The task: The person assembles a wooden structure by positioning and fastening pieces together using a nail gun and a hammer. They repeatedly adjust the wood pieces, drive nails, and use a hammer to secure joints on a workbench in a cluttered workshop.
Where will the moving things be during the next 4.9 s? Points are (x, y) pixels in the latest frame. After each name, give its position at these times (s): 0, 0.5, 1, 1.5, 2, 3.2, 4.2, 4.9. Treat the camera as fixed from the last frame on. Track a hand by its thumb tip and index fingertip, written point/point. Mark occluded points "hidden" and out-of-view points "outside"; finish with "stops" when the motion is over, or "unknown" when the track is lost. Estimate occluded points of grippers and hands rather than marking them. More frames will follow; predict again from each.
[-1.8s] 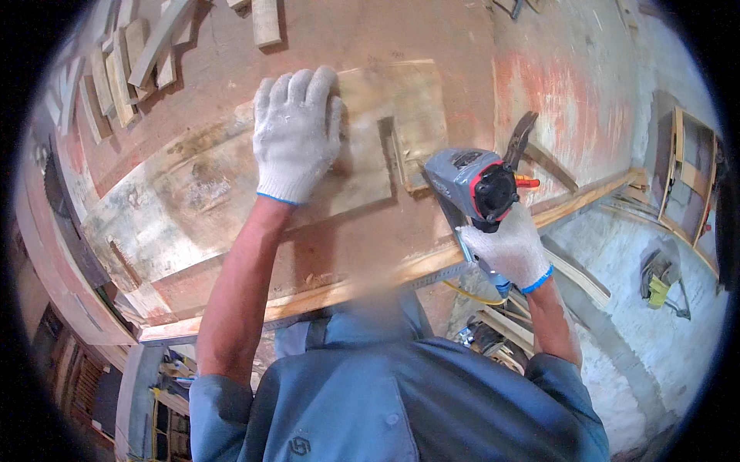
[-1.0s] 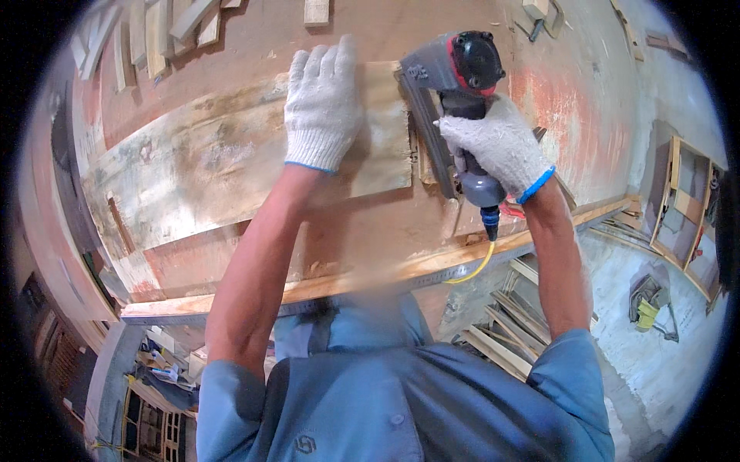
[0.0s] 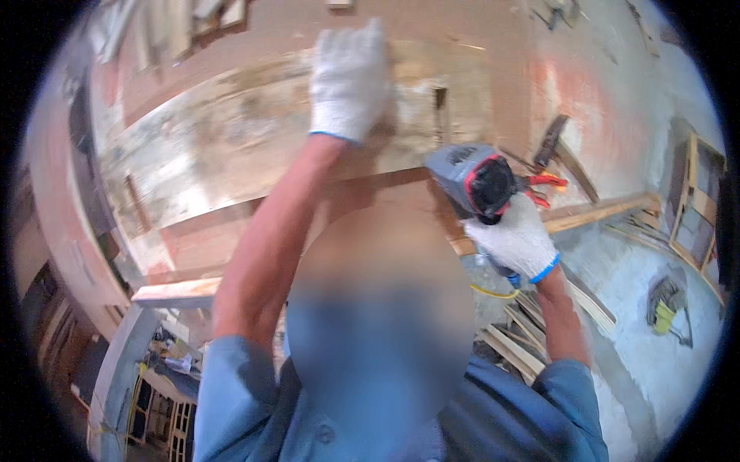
grey and red pneumatic nail gun: (474, 191) (495, 189) (491, 173) (520, 80) (472, 77) (202, 133) (142, 163) (178, 218)
curved slotted wooden panel: (295, 127) (295, 127) (330, 121) (335, 125) (322, 133) (326, 129) (281, 138) (267, 143)
left hand: (378, 58)/(380, 24) (236, 93)/(221, 69) (160, 199)/(150, 189) (172, 166)/(160, 147) (175, 165)/(162, 148) (187, 164)/(164, 146) (187, 223)/(173, 201) (165, 259)/(154, 244)
right hand: (468, 229)/(474, 211) (483, 215)/(489, 209) (475, 192)/(478, 191) (506, 93)/(510, 106) (456, 97)/(462, 115) (201, 175)/(224, 173) (150, 193)/(161, 193) (183, 249)/(191, 236)

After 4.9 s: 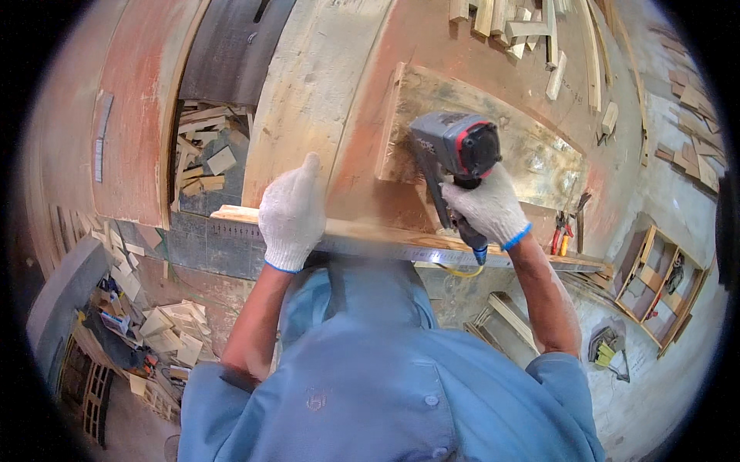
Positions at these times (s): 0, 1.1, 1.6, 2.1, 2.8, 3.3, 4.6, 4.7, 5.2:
grey and red pneumatic nail gun: (457, 156) (486, 147) (469, 173) (497, 174) (484, 207) (500, 214) (553, 205) (558, 207) (474, 207)
left hand: (313, 184)/(313, 159) (310, 180)/(308, 162) (311, 178)/(309, 162) (309, 179)/(308, 164) (308, 179)/(306, 163) (447, 104)/(456, 83) (456, 100)/(450, 80) (496, 161)/(491, 138) (414, 323)/(429, 261)
right hand: (446, 184)/(450, 177) (478, 171)/(479, 169) (463, 209)/(464, 193) (485, 201)/(485, 195) (479, 230)/(485, 224) (493, 238)/(496, 226) (551, 223)/(537, 227) (555, 226)/(534, 208) (471, 252)/(442, 211)

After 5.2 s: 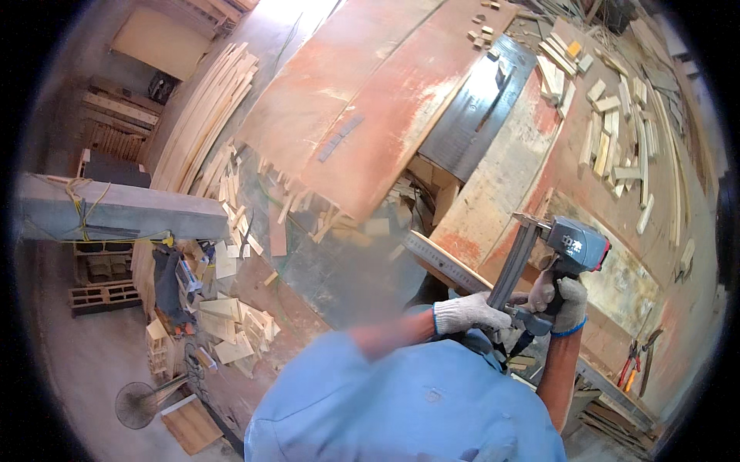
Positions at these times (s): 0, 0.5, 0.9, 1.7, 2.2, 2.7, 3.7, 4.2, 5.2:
grey and red pneumatic nail gun: (564, 256) (590, 224) (572, 253) (590, 297) (590, 338) (604, 357) (619, 364) (632, 341) (590, 320)
silver strip of nails: (328, 149) (328, 149) (334, 143) (573, 250) (599, 301) hidden hidden hidden hidden
left hand: (513, 326)/(530, 300) (450, 252)/(451, 232) (331, 152)/(319, 149) (555, 251)/(554, 245) (589, 307)/(587, 299) (610, 328)/(613, 315) (581, 242)/(593, 233) (579, 243)/(591, 234) (586, 245)/(595, 234)
right hand: (559, 282)/(546, 262) (593, 247)/(572, 236) (567, 269)/(555, 269) (581, 316)/(573, 289) (583, 350)/(579, 331) (596, 374)/(597, 352) (614, 363)/(609, 361) (628, 339)/(625, 342) (579, 322)/(575, 327)

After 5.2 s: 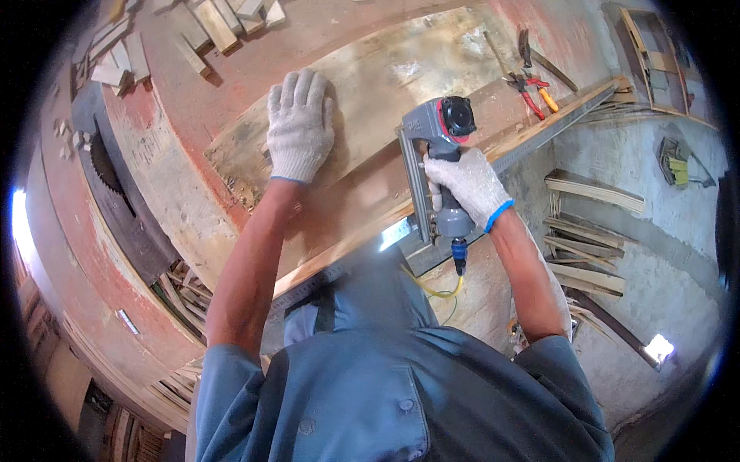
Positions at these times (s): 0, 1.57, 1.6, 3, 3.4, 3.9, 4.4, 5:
grey and red pneumatic nail gun: (439, 144) (528, 65) (527, 63) (449, 29) (407, 38) (545, 56) (566, 66) (564, 65)
curved slotted wooden panel: (364, 98) (364, 98) (364, 98) (364, 98) (364, 98) (364, 98) (375, 75) (346, 87)
left hand: (328, 100)/(321, 78) (306, 111)/(307, 82) (306, 111)/(307, 82) (319, 101)/(315, 80) (320, 100)/(318, 78) (301, 106)/(303, 79) (235, 154)/(209, 147) (206, 231)/(224, 240)
right hand: (428, 165)/(432, 169) (516, 76)/(517, 86) (516, 74)/(516, 84) (442, 51)/(451, 59) (401, 62)/(418, 74) (539, 67)/(546, 72) (535, 67)/(540, 58) (519, 58)/(521, 49)

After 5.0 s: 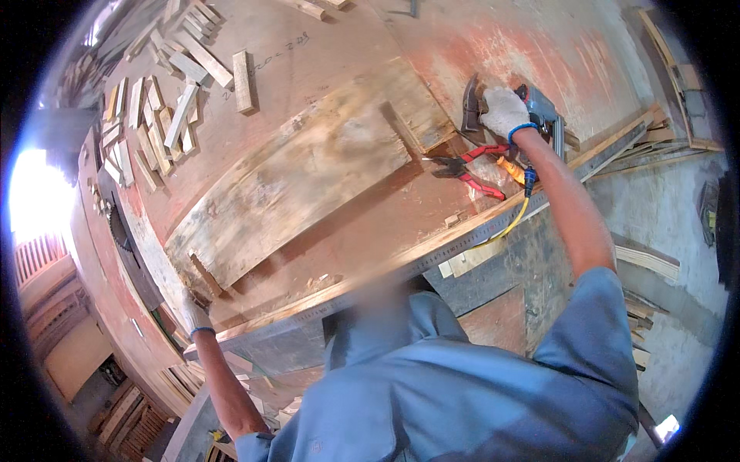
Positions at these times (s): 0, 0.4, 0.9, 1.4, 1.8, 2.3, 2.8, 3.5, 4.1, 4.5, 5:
grey and red pneumatic nail gun: (540, 115) (540, 115) (535, 117) (542, 114) (439, 100) (525, 63) (524, 81) stops
curved slotted wooden panel: (306, 167) (302, 171) (323, 167) (323, 167) (323, 167) (323, 167) (298, 174) (246, 194) (244, 213) (184, 219) (183, 241)
left hand: (183, 287)/(195, 295) (188, 293)/(198, 298) (287, 192)/(272, 168) (301, 178)/(284, 153) (305, 174)/(288, 150) (307, 169)/(292, 146) (222, 229)/(200, 220) (136, 292)/(148, 282) (159, 296)/(159, 276) (154, 373)/(134, 343) (174, 428)/(131, 394)
right hand: (485, 116)/(490, 101) (465, 135)/(470, 130) (520, 139)/(536, 135) (539, 149)/(531, 137) (449, 130)/(457, 129) (526, 90)/(540, 83) (445, 102)/(454, 86) (468, 40)/(466, 54) (483, 76)/(489, 82) (477, 83)/(491, 56) (473, 90)/(482, 84)

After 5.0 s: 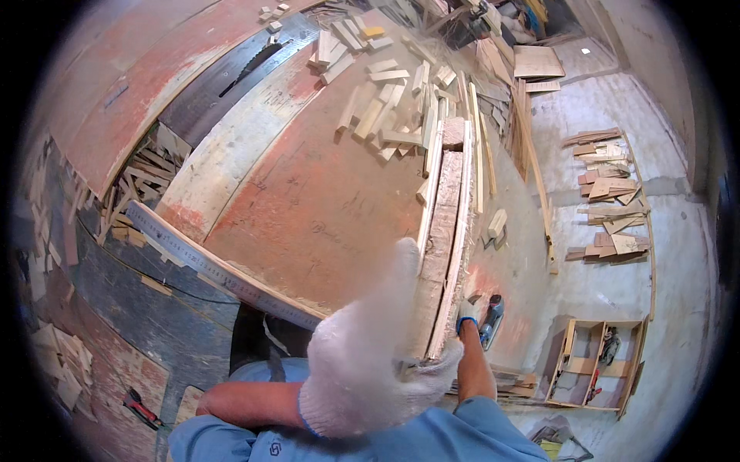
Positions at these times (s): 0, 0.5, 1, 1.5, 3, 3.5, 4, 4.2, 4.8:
curved slotted wooden panel: (445, 237) (320, 272) (313, 291) (344, 316) (260, 306) (128, 349) (128, 349) (128, 349) (140, 342)
wooden-handled claw hammer: hidden (475, 315) (475, 313) (481, 328) (359, 207) (93, 329) (155, 333) (154, 315) (165, 295)
left hand: (443, 336)/(402, 243) (187, 277)/(200, 266) (219, 306)/(219, 298) (250, 374)/(251, 374) (218, 423)/(218, 412) (236, 432)/(239, 424) (264, 405)/(270, 406) (225, 389)/(224, 389) (172, 364)/(175, 369)
right hand: (472, 298)/(474, 299) (462, 312)/(465, 316) (462, 323)/(469, 316) (469, 311)/(468, 310) (340, 193)/(341, 179) (106, 324)/(111, 314) (175, 328)/(178, 315) (180, 310)/(183, 302) (188, 292)/(192, 286)

